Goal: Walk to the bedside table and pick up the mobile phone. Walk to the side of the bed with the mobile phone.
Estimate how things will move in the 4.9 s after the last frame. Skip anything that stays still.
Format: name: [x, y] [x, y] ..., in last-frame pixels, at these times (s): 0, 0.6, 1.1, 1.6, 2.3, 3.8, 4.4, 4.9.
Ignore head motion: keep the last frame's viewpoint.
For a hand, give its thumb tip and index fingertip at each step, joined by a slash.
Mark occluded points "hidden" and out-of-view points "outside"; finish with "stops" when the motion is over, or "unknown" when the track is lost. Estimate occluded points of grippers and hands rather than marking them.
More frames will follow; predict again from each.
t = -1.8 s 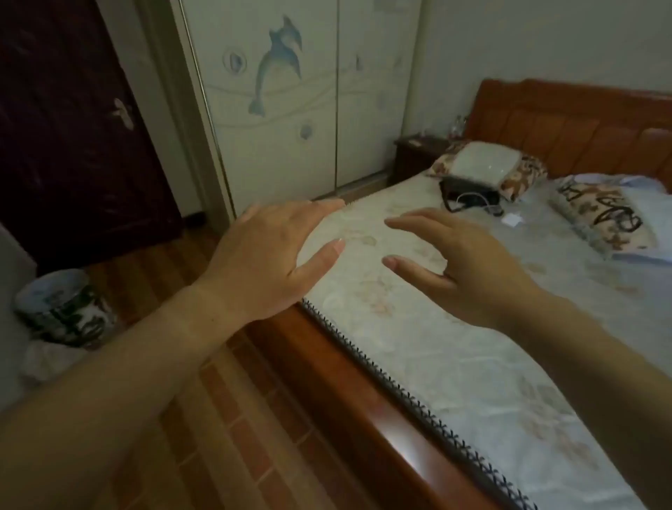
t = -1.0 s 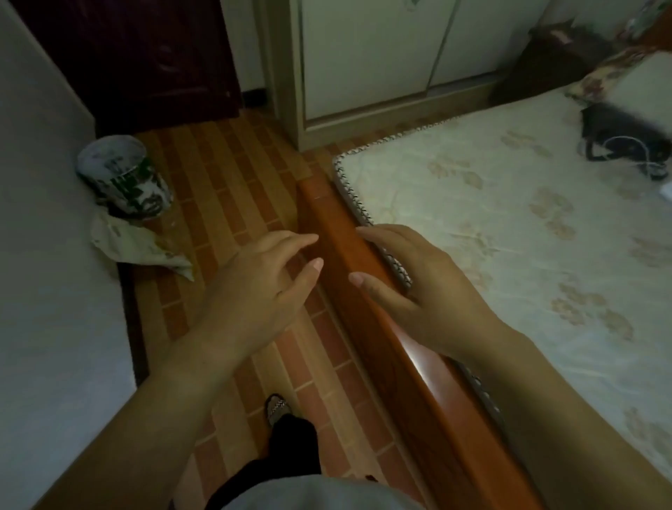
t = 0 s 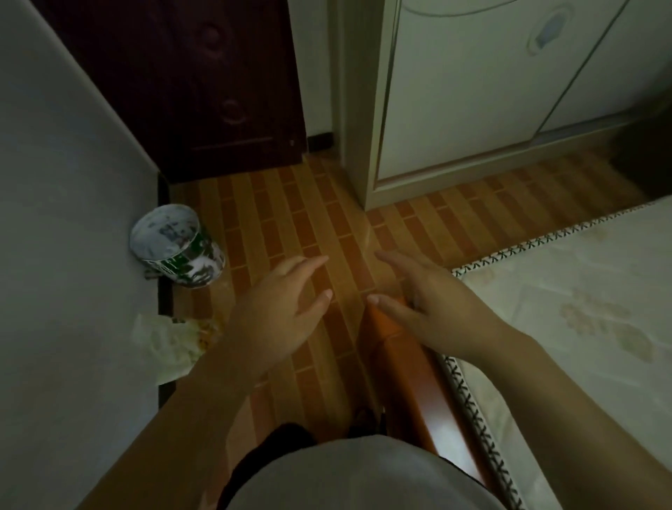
left hand: [333, 287]/[331, 249] [309, 104]/[311, 85] [409, 70]/[421, 66] [580, 13]/[589, 13] outside outside outside outside
right hand: [367, 296]/[370, 243] [335, 111]/[342, 102] [426, 73]/[439, 72] [592, 18]/[603, 20] outside outside outside outside

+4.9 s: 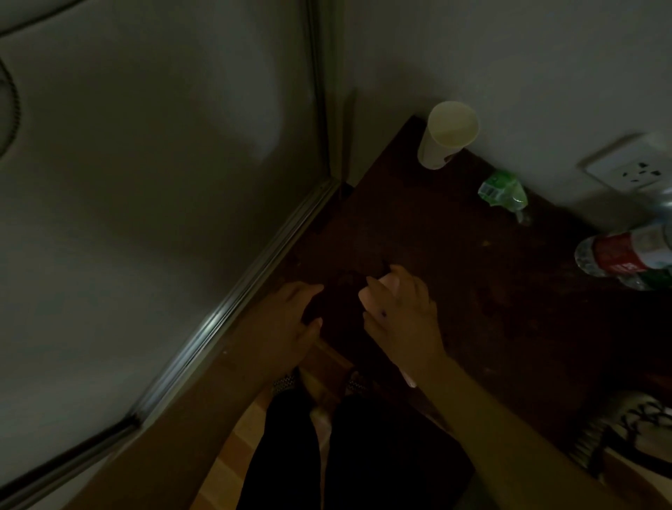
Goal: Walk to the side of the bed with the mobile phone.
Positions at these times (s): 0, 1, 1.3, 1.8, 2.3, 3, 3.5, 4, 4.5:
pink mobile phone: [393, 321] outside hidden hidden hidden hidden hidden hidden hidden
right hand: [366, 313]/[369, 277] outside unknown

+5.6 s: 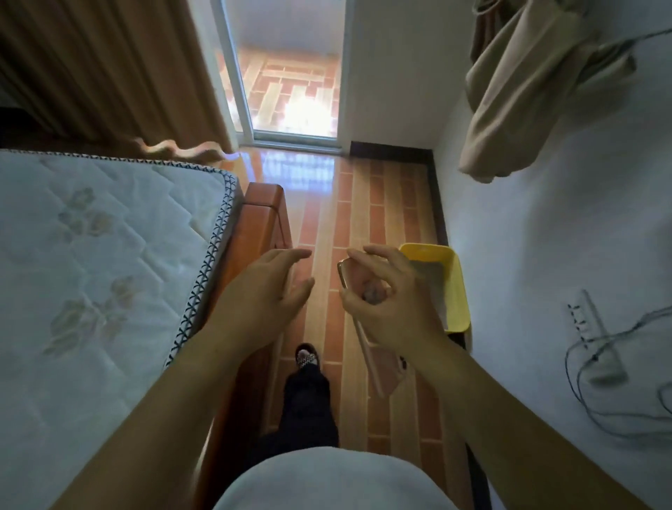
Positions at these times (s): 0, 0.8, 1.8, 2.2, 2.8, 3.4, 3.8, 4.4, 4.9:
pink mobile phone: [371, 328] [327, 48] outside outside outside outside outside outside outside
left hand: [314, 279]/[314, 246] [292, 35]/[288, 27] outside outside outside outside outside outside outside
right hand: [341, 288]/[352, 244] [308, 27]/[308, 16] outside outside outside outside outside outside outside

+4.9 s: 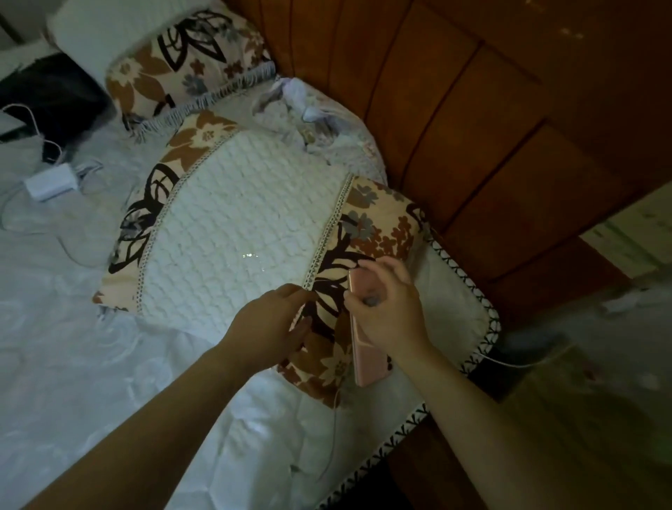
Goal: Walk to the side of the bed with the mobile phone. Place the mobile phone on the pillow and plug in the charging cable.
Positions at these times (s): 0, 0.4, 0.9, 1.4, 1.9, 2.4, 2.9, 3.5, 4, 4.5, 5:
pink mobile phone: [369, 328] [336, 266] [340, 269] [340, 269] [340, 269] [340, 269] [340, 269] [340, 269] [340, 263] [319, 271] [316, 272]
white charging cable: [335, 426] [335, 426] [335, 426] [335, 426] [335, 426] [307, 479] [311, 455] [389, 336] [411, 275] [405, 258] [397, 269]
left hand: [314, 315]/[320, 290] [307, 275]/[310, 254] [333, 265]/[327, 239] [292, 327]/[289, 300] [235, 478]/[244, 445] [225, 486]/[233, 456] [217, 472]/[227, 439] [312, 339]/[315, 311] [367, 263]/[330, 231] [344, 274]/[329, 228] [346, 267]/[315, 231]
right hand: [345, 293]/[358, 261] [328, 237]/[339, 222] [342, 280]/[356, 247] [323, 331]/[335, 299] [282, 491]/[288, 464] [284, 484]/[294, 463] [282, 455]/[286, 442] [371, 334]/[370, 323] [399, 266]/[395, 260] [394, 249]/[390, 245] [384, 262]/[380, 257]

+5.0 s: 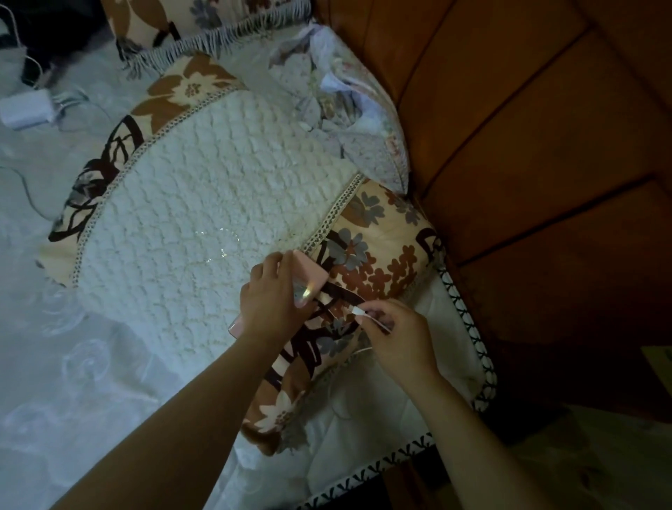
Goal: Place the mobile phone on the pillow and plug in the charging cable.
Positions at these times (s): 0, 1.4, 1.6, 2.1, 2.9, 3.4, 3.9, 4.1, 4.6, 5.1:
pink mobile phone: [280, 297] [145, 413] [149, 418] [174, 421] [178, 426] [158, 414] [203, 342] [223, 296] [248, 259] [248, 261]
white charging cable: [378, 323] [309, 392] [307, 399] [332, 399] [336, 398] [304, 383] [312, 330] [321, 290] [327, 247] [326, 245]
left hand: [316, 302]/[288, 249] [167, 497]/[162, 355] [165, 509]/[171, 362] [194, 508]/[201, 364] outside/[212, 369] outside/[192, 354] [218, 399]/[242, 296] [241, 333]/[260, 251] [271, 278]/[280, 221] [274, 279]/[276, 226]
right hand: [359, 318]/[356, 310] [236, 435]/[221, 400] [237, 441]/[218, 405] [262, 445]/[244, 405] [259, 467]/[257, 431] [230, 431]/[232, 409] [265, 350]/[261, 330] [298, 301]/[296, 280] [323, 245]/[322, 239] [327, 242]/[325, 240]

